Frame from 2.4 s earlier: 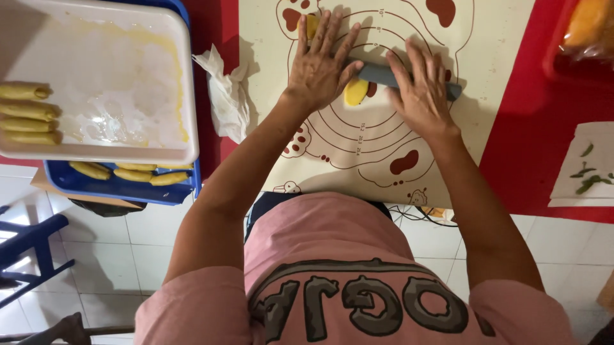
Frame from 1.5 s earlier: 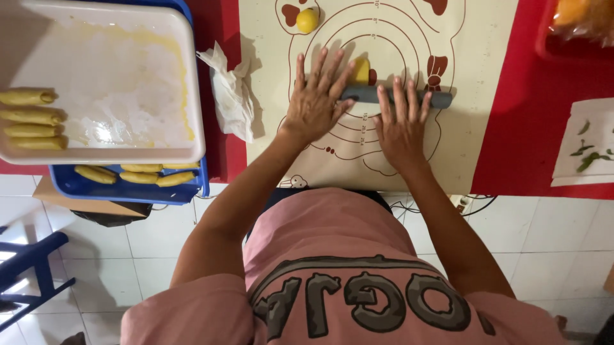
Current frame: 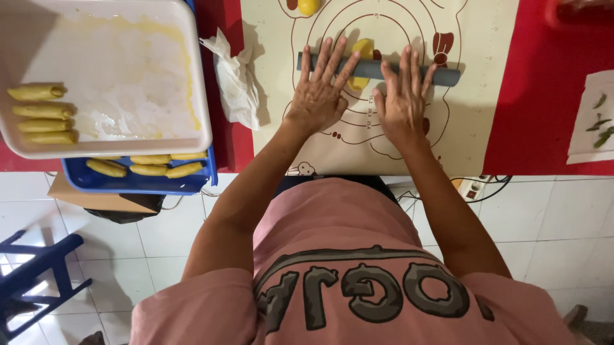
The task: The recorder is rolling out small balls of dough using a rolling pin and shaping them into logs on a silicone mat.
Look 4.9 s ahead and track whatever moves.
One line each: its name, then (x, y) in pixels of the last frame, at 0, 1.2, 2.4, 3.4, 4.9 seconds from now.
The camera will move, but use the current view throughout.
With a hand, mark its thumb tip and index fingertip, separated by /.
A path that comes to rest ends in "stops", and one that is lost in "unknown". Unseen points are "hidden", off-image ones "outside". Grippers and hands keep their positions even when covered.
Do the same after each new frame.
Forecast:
gray rolling pin: (378, 70) (378, 83) (393, 30) (381, 65) (384, 48)
left hand: (343, 96)/(354, 51) (337, 108)/(356, 74) (369, 7)/outside (361, 80)/(357, 39) (361, 61)/(365, 15)
right hand: (375, 86)/(383, 60) (391, 89)/(389, 69) (391, 41)/(402, 0) (384, 89)/(386, 61) (396, 65)/(397, 30)

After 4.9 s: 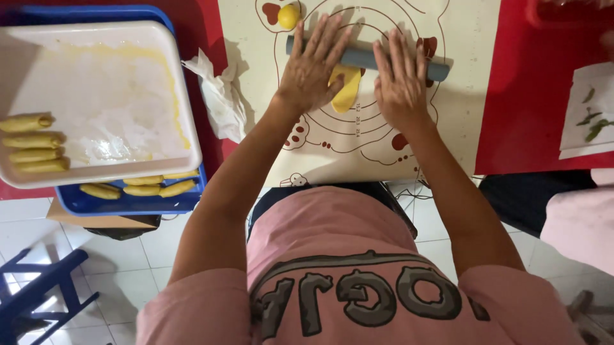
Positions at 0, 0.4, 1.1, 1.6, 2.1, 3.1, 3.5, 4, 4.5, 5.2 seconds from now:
gray rolling pin: (367, 58) (363, 75) (359, 115) (360, 91) (371, 45) (373, 55) (369, 85) (366, 113) (363, 129) (371, 67)
left hand: (346, 73)/(347, 28) (344, 70)/(340, 25) (329, 147)/(334, 112) (324, 117)/(338, 87) (349, 44)/(346, 0) (349, 55)/(354, 16) (340, 109)/(341, 70) (329, 143)/(336, 108) (321, 145)/(333, 123) (336, 71)/(335, 31)
right hand: (381, 74)/(379, 41) (373, 75)/(377, 59) (366, 130)/(364, 112) (373, 100)/(364, 80) (375, 42)/(381, 6) (378, 65)/(371, 33) (374, 104)/(370, 84) (367, 132)/(367, 105) (367, 129)/(359, 115) (370, 77)/(369, 47)

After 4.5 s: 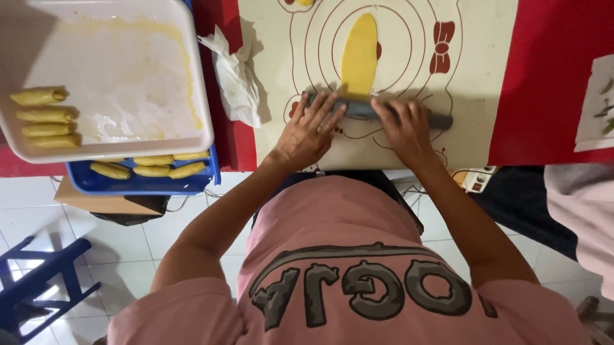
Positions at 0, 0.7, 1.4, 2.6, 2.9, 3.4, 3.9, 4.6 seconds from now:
gray rolling pin: (377, 111) (386, 50) (374, 100) (395, 16) (445, 13) (466, 51) stops
left hand: (332, 129)/(346, 105) (351, 53)/(352, 11) (339, 127)/(343, 90) (365, 8)/outside (350, 90)/(354, 70) (348, 105)/(357, 91) (347, 104)/(351, 89) (352, 74)/(343, 74)
right hand: (380, 114)/(372, 99) (384, 61)/(385, 30) (377, 119)/(374, 95) (407, 15)/outside (455, 58)/(471, 23) (389, 91)/(389, 81) (362, 104)/(357, 100) (367, 71)/(372, 57)

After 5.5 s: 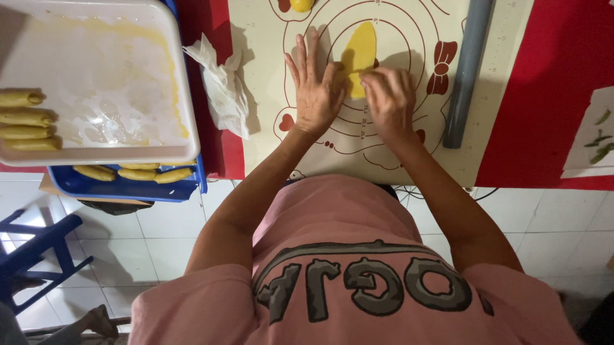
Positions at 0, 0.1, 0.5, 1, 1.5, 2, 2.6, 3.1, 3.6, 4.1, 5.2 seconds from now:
yellow dough piece: (359, 60) (360, 60) (360, 59) (359, 60) (360, 60) (361, 59) (359, 61) (357, 68) (356, 73) stops
left hand: (347, 79)/(338, 70) (349, 77)/(337, 72) (350, 77)/(336, 59) (350, 84)/(341, 56) (353, 77)/(351, 64) (355, 74)/(349, 76) (358, 70)/(344, 47) (359, 34)/(356, 29) (358, 49)/(357, 46) (355, 68)/(359, 62) (342, 81)/(349, 74)
right hand: (365, 77)/(367, 75) (355, 93)/(357, 81) (354, 108)/(358, 83) (373, 24)/(366, 9) (377, 42)/(371, 27) (382, 38)/(378, 20) (374, 30)/(373, 9) (373, 40)/(373, 13) (366, 47)/(369, 48) (361, 70)/(362, 68) (359, 98)/(360, 88)

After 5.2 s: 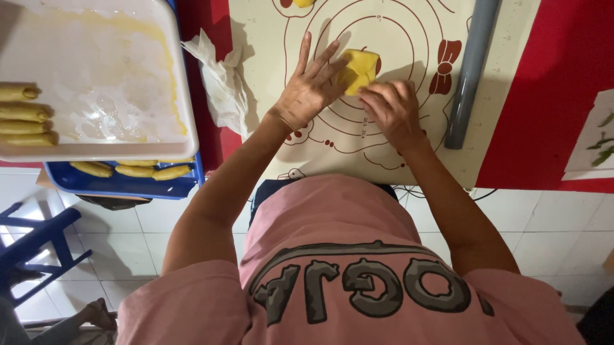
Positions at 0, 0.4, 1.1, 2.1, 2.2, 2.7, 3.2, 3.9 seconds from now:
yellow dough piece: (359, 72) (357, 71) (359, 68) (360, 67) (360, 66) (361, 61) (361, 56) (359, 36)
left hand: (341, 80)/(349, 73) (344, 85)/(345, 78) (350, 75)/(343, 79) (355, 80)/(349, 70) (355, 78)/(349, 68) (359, 73)/(351, 61) (363, 58)/(351, 50) (340, 66)/(344, 50)
right hand: (359, 98)/(360, 87) (356, 98)/(364, 87) (358, 90)/(364, 79) (357, 83)/(362, 63) (356, 83)/(362, 74) (361, 71)/(366, 66) (365, 56)/(370, 43) (358, 49)/(358, 24)

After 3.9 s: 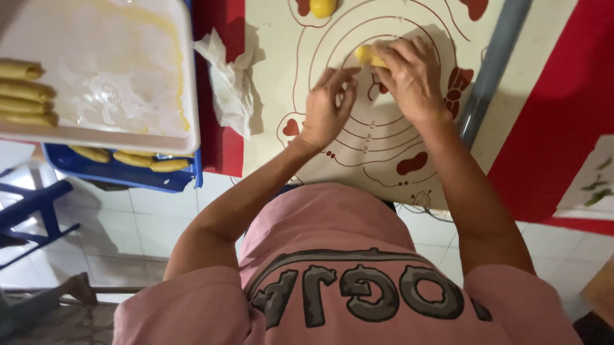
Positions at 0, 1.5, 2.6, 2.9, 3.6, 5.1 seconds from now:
yellow dough ball: (322, 6) (322, 6) (373, 69) (383, 85) (387, 88) (385, 83)
left hand: (352, 84)/(358, 69) (115, 205)/(121, 193) (311, 167)/(314, 155) (352, 111)/(354, 85) (381, 109)/(378, 79) (374, 100)/(374, 84)
right hand: (372, 67)/(375, 43) outside/(18, 58) (371, 73)/(378, 58) (393, 102)/(408, 80) (387, 111)/(408, 76) (374, 114)/(388, 78)

